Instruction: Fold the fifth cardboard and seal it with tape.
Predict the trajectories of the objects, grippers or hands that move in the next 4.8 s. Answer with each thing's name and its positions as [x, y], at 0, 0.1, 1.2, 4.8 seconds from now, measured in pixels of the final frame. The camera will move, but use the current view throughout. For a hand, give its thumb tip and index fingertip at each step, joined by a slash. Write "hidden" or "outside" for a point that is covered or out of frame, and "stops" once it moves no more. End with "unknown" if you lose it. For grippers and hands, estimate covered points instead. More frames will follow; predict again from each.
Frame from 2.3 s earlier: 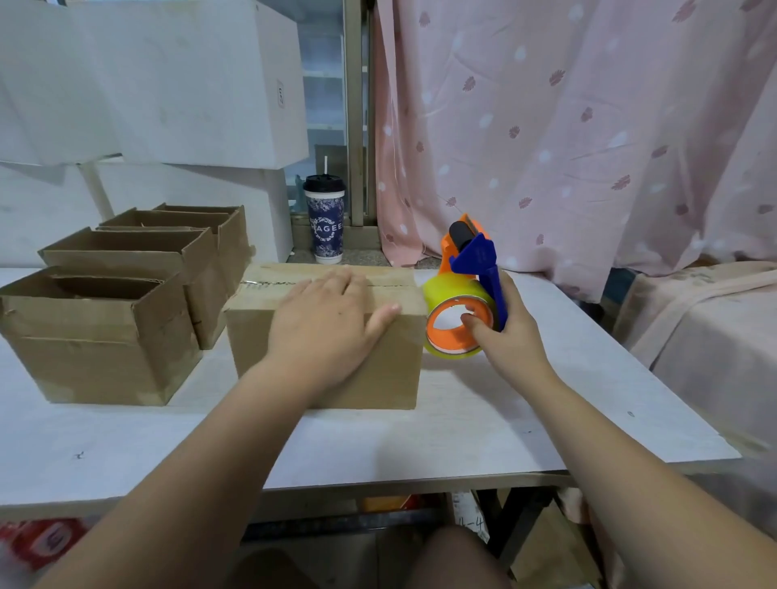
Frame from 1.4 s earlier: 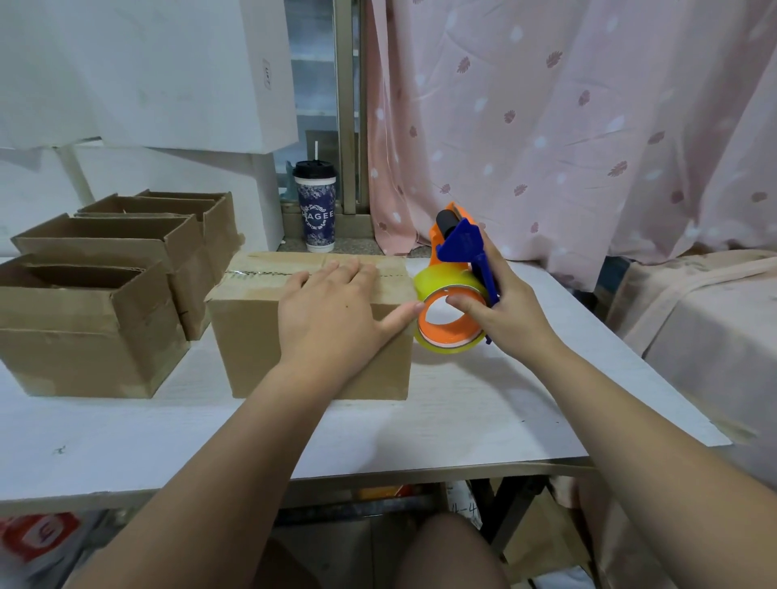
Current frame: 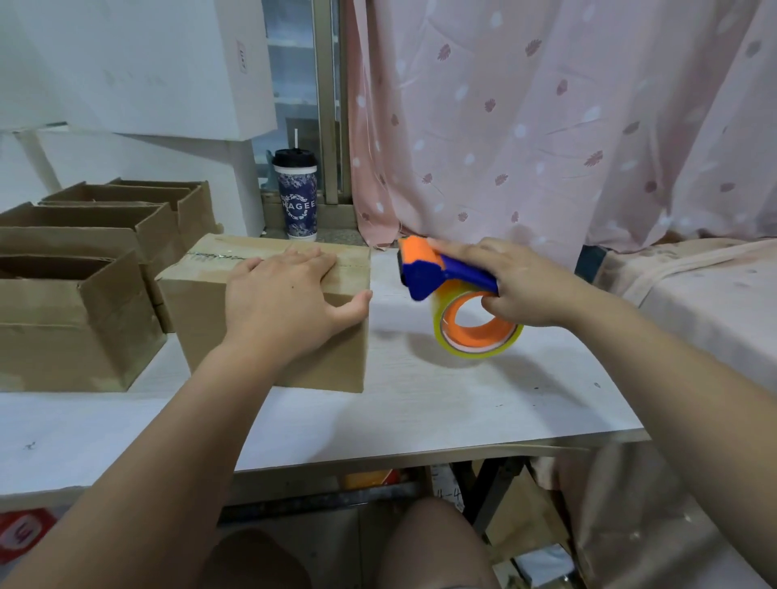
closed brown cardboard box: [267, 312] [268, 311] [269, 306] [299, 295]
orange and blue tape dispenser with yellow roll: [461, 299] [456, 304] [459, 265] [490, 305]
left hand: [369, 291]/[335, 256] [367, 292]/[335, 256] [363, 294]/[363, 279] [297, 283]/[330, 245]
right hand: [479, 292]/[432, 233] [477, 293]/[423, 242] [444, 228]/[374, 243] [446, 313]/[427, 326]

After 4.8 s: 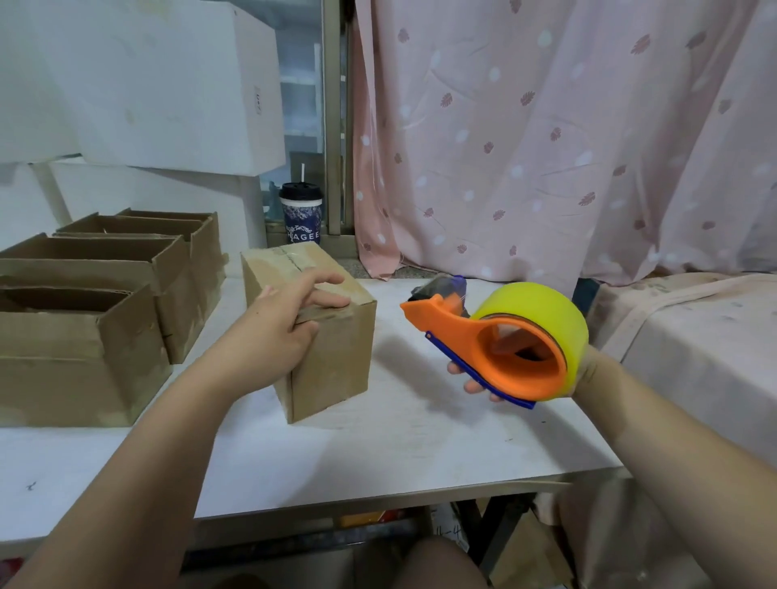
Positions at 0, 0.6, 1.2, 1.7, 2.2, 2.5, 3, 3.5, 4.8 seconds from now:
orange and blue tape dispenser with yellow roll: [500, 340] [417, 261] [360, 212] [324, 234] [327, 230] [326, 232] [318, 232] [302, 235] [306, 236]
left hand: [313, 317]/[348, 282] [338, 305]/[344, 293] [270, 188]/[290, 194] [261, 233]/[234, 218] [232, 280]/[205, 282] [234, 302]/[224, 297] [242, 299]/[239, 291] [243, 299]/[243, 299] [246, 293]/[213, 282]
right hand: [460, 349]/[437, 359] [417, 249]/[394, 257] [378, 218]/[372, 169] [347, 246]/[343, 182] [339, 245]/[352, 180] [327, 262]/[342, 220] [332, 262]/[334, 222] [318, 271]/[317, 226] [324, 274]/[326, 230]

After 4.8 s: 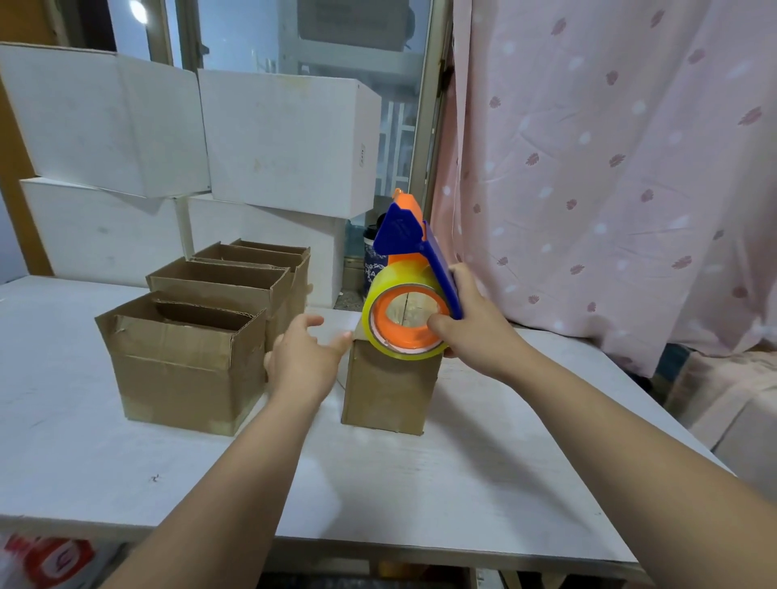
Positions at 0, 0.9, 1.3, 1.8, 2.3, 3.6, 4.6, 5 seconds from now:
orange and blue tape dispenser with yellow roll: [409, 281] [413, 280] [411, 280] [409, 284] [436, 293] [448, 282] [471, 298] [497, 293]
left hand: [345, 326]/[315, 312] [372, 351]/[347, 308] [361, 346]/[361, 328] [358, 352]/[362, 336] [380, 350]/[369, 329] [379, 357]/[384, 339] stops
right hand: [422, 317]/[429, 277] [418, 320]/[431, 282] [412, 307]/[430, 279] [433, 304]/[422, 255] [464, 313]/[457, 278] [469, 309]/[459, 235] [512, 316]/[480, 265] [496, 333]/[494, 285]

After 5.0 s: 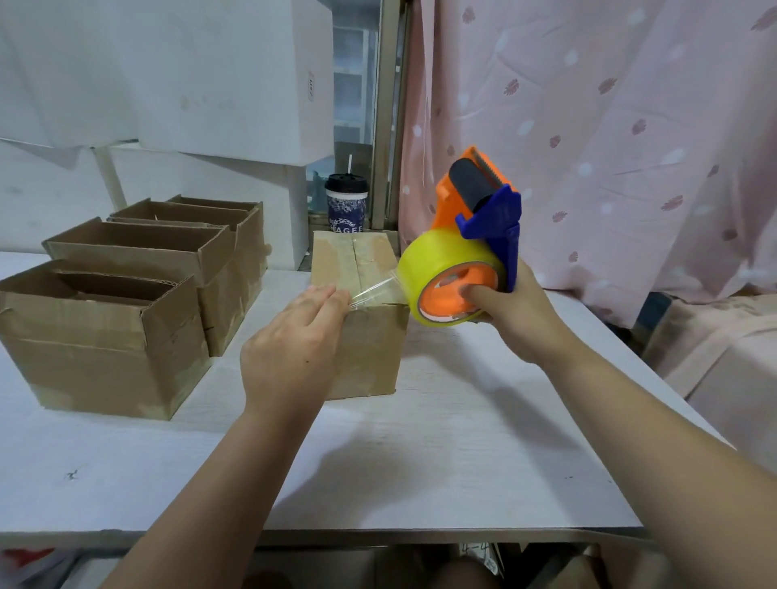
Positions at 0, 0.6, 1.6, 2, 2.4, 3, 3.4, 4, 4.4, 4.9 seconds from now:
closed brown cardboard box: [358, 316] [356, 314] [344, 305] [337, 306] [336, 305] [334, 304] [330, 304] [336, 303] [334, 302] [342, 300]
orange and blue tape dispenser with yellow roll: [463, 245] [461, 266] [450, 298] [434, 295] [435, 279] [467, 295] [448, 335] [449, 350] [451, 332] [445, 336]
left hand: [327, 321]/[336, 299] [319, 324]/[334, 297] [375, 324]/[367, 297] [360, 310]/[367, 294] [369, 301]/[369, 301] [363, 309]/[359, 303] [363, 312]/[350, 302] [352, 318]/[344, 305] [379, 337]/[373, 292] [380, 327]/[385, 292]
right hand: [463, 291]/[459, 235] [485, 305]/[459, 260] [440, 334]/[457, 285] [436, 320]/[446, 256] [453, 301]/[453, 223] [486, 320]/[488, 235] [472, 333]/[438, 273] [471, 338]/[426, 280] [458, 292]/[389, 265] [456, 306]/[387, 287]

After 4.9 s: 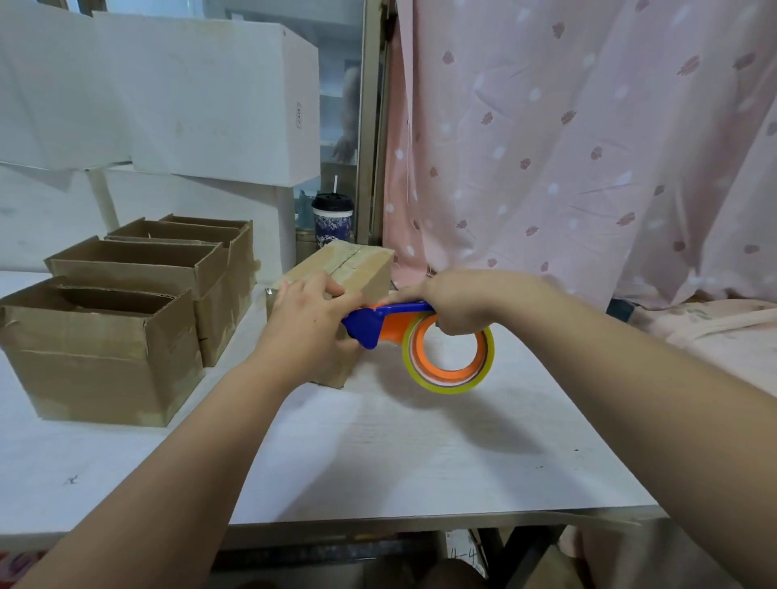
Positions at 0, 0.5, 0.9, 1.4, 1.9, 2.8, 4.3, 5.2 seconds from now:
orange and blue tape dispenser with yellow roll: [426, 341] [429, 392] [448, 393] [461, 388] [463, 390] [462, 391] [466, 398] [476, 394]
left hand: [366, 334]/[371, 302] [348, 349]/[352, 340] [357, 325]/[365, 284] [436, 424]/[406, 351] [419, 396]/[408, 366] [384, 392]/[403, 392] [389, 375]/[402, 382] [434, 393]/[418, 350]
right hand: [435, 313]/[372, 297] [447, 381]/[409, 379] [475, 389]/[445, 384] [490, 390]/[465, 386] [490, 391]/[465, 386] [488, 394]/[460, 386] [493, 398]/[466, 390] [499, 406]/[476, 394]

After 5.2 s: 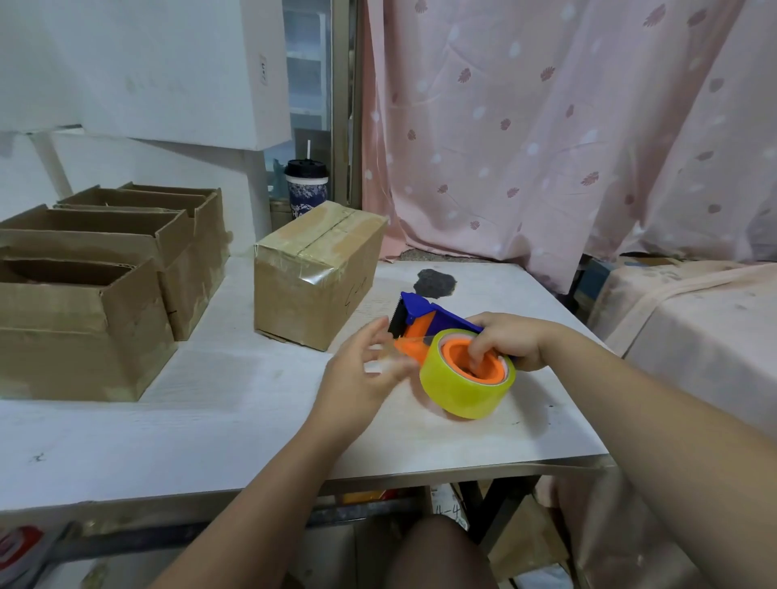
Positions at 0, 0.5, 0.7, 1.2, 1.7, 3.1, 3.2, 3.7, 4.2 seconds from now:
orange and blue tape dispenser with yellow roll: [454, 357] [454, 360] [455, 357] [441, 308] [454, 341] [424, 375] [424, 373] [416, 369] [419, 366]
left hand: [412, 356]/[395, 315] [408, 344]/[410, 345] [399, 341]/[409, 344] [326, 252]/[335, 256] [311, 244]/[322, 250] [334, 342]/[342, 340] [347, 345]/[359, 343] [315, 267]/[336, 257] [307, 354]/[323, 347]
right hand: [476, 367]/[455, 358] [475, 367]/[452, 356] [476, 367]/[454, 357] [460, 339]/[432, 311] [474, 350]/[446, 336] [383, 381]/[367, 349] [381, 378]/[366, 354] [382, 385]/[379, 367] [360, 375]/[365, 351]

